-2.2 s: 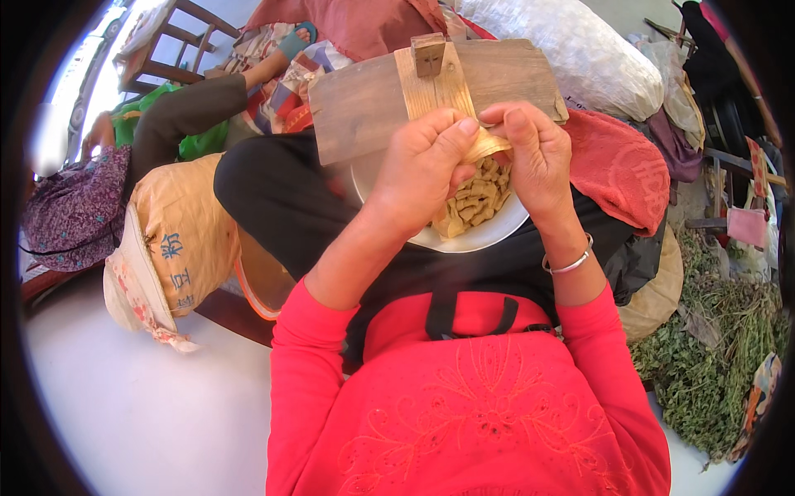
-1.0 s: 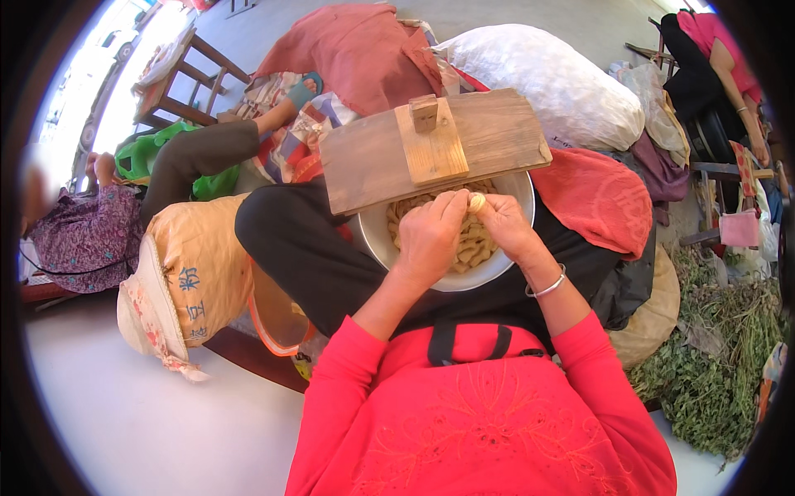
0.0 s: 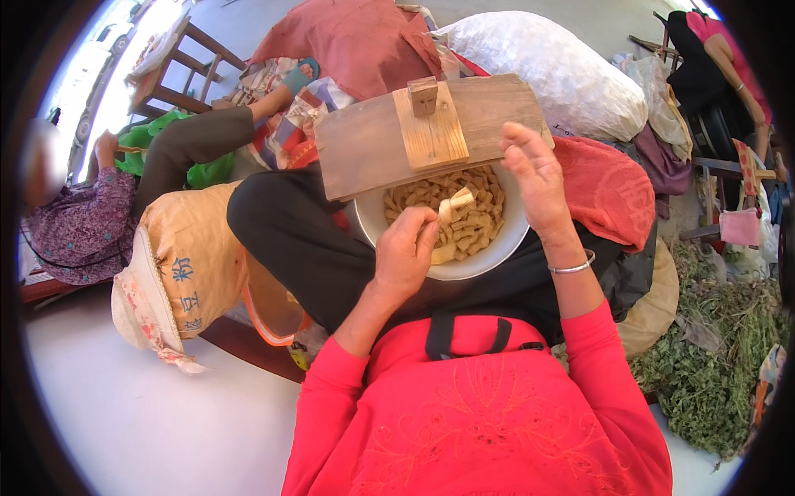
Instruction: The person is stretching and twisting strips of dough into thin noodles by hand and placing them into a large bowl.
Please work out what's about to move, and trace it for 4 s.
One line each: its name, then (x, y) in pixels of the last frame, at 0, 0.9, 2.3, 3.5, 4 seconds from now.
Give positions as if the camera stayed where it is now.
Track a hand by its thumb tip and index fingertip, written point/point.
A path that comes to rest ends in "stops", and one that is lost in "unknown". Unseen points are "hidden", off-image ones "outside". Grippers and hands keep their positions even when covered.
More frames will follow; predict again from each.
pale yellow dough strip: (452, 206) (436, 142) (472, 161) (465, 198) (465, 210)
left hand: (436, 225)/(433, 222) (412, 146)/(415, 146) (473, 189)/(480, 168) (452, 188)/(456, 190) (447, 221)/(444, 215)
right hand: (513, 145)/(500, 137) (458, 138)/(456, 138) (469, 159)/(457, 142) (478, 195)/(477, 187) (478, 207)/(479, 199)

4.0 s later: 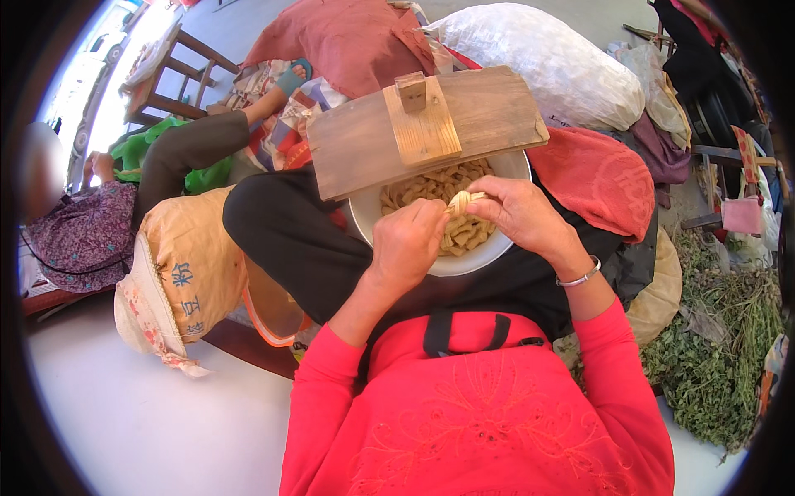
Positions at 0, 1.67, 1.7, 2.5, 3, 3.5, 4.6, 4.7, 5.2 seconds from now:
pale yellow dough strip: (461, 203) (437, 195) (433, 195) (457, 232) (468, 210) (453, 209) (455, 213) (457, 218) (462, 204)
left hand: (443, 215)/(440, 209) (430, 203)/(445, 205) (427, 202)/(442, 203) (450, 228)/(447, 225) (465, 215)/(462, 212) (452, 216)/(454, 208) (451, 220)/(442, 222) (445, 217)/(438, 224) (433, 197)/(425, 189)
right hand: (474, 200)/(476, 192) (463, 246)/(454, 253) (468, 242)/(458, 250) (462, 230)/(466, 229) (479, 197)/(473, 196) (459, 211)/(451, 210) (465, 223)/(461, 218) (474, 221)/(471, 216) (485, 206)/(484, 196)

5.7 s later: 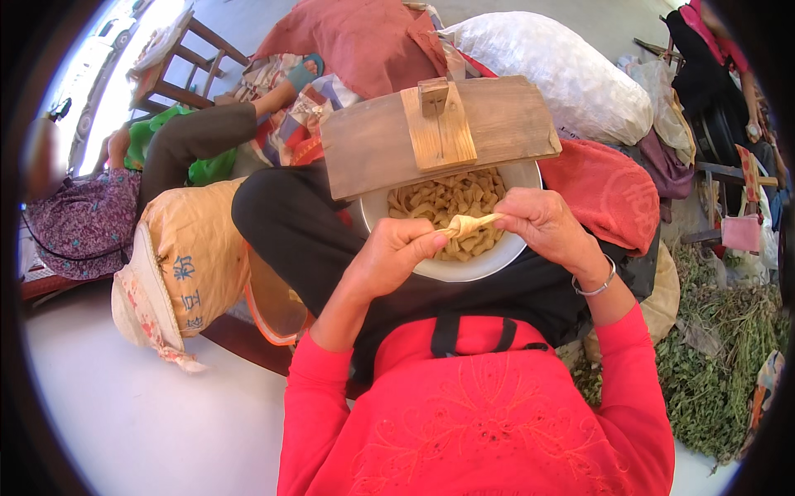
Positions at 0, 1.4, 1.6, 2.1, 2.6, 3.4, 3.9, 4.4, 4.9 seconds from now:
pale yellow dough strip: (467, 224) (435, 144) (410, 147) (446, 205) (470, 262) hidden hidden hidden hidden
pale yellow dough strip: hidden hidden hidden hidden hidden hidden (510, 260) (460, 226) (499, 266)
left hand: (445, 238)/(429, 252) (418, 143)/(417, 140) (405, 153)/(399, 149) (435, 212)/(438, 202) (479, 271)/(473, 259) (446, 237)/(438, 242) (618, 429)/(593, 408) (422, 263)/(437, 243) (448, 268)/(453, 257)
right hand: (497, 223)/(502, 216) (459, 137)/(458, 136) (469, 144)/(470, 144) (498, 176)/(484, 161) (487, 267)/(493, 265) (500, 228)/(494, 206) (502, 254)/(503, 244) (553, 274)/(550, 266) (542, 290)/(549, 279)

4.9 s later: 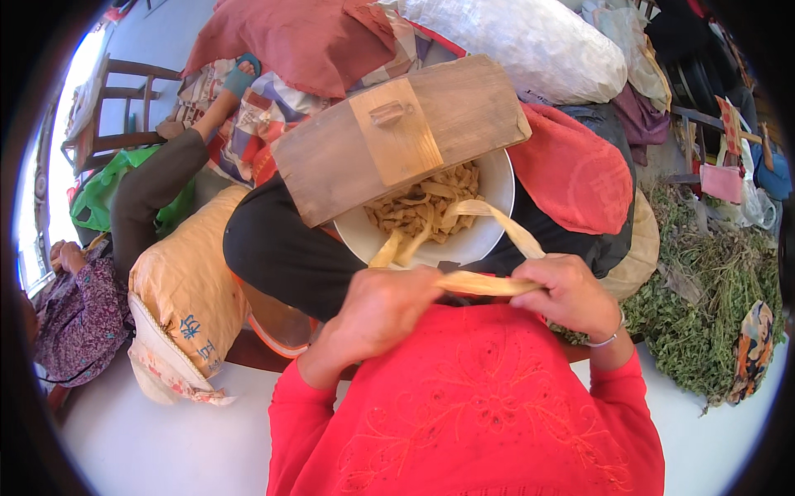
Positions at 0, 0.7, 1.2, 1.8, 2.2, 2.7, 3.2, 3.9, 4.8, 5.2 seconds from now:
pale yellow dough strip: (478, 284) (498, 283) (495, 235) (482, 176) (461, 172) (460, 193) (452, 194) (451, 178) (408, 151) (378, 153)
left hand: (432, 295)/(435, 283) (476, 296)/(489, 245) (476, 248)/(476, 250) (470, 192)/(491, 187) (468, 197)/(470, 195) (441, 205)/(445, 190) (455, 204)/(451, 181) (435, 210)/(438, 205) (381, 156)/(388, 153) (365, 152)/(363, 155)
right hand: (519, 298)/(526, 288) (496, 289)/(515, 274) (512, 222)/(517, 222) (468, 179)/(453, 160) (462, 176)/(449, 153) (452, 193)/(445, 204) (450, 200)/(445, 204) (474, 138)/(461, 129) (448, 137)/(466, 150) (448, 167)/(458, 152)

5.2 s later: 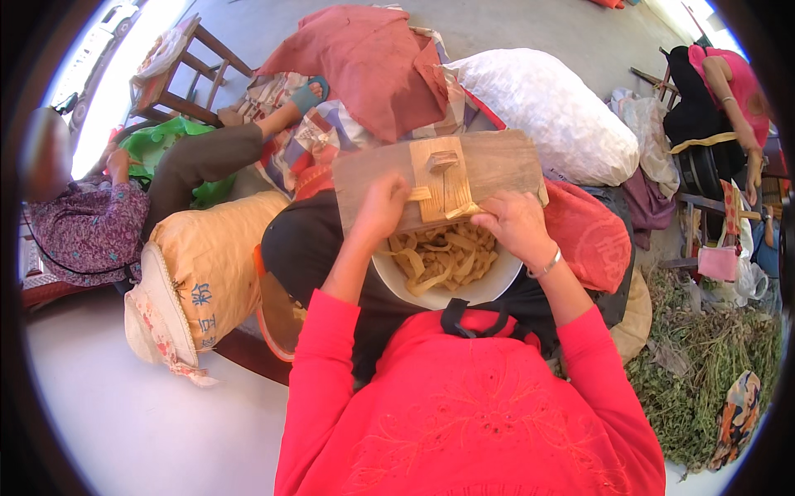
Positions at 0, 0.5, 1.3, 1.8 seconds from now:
pale yellow dough strip: (419, 195) (454, 268) (484, 242) (480, 229)
left hand: (408, 190)/(406, 193) (451, 237)/(451, 248) (470, 249)/(475, 235) (476, 230)/(472, 228)
right hand: (475, 216)/(485, 206) (470, 266)/(474, 273) (476, 240)/(470, 245) (480, 240)/(475, 237)

